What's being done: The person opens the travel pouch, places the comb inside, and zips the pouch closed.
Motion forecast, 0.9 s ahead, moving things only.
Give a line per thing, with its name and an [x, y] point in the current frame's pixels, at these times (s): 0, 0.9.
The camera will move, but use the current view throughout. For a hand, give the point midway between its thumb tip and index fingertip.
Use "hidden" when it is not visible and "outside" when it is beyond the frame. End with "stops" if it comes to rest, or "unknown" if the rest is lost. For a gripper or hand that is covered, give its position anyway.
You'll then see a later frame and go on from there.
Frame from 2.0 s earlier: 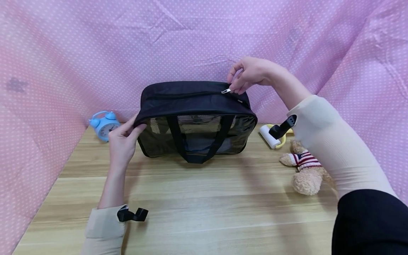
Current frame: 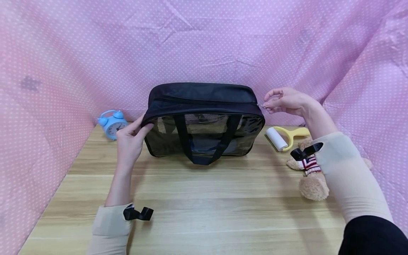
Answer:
right hand: [265, 103] [266, 119]

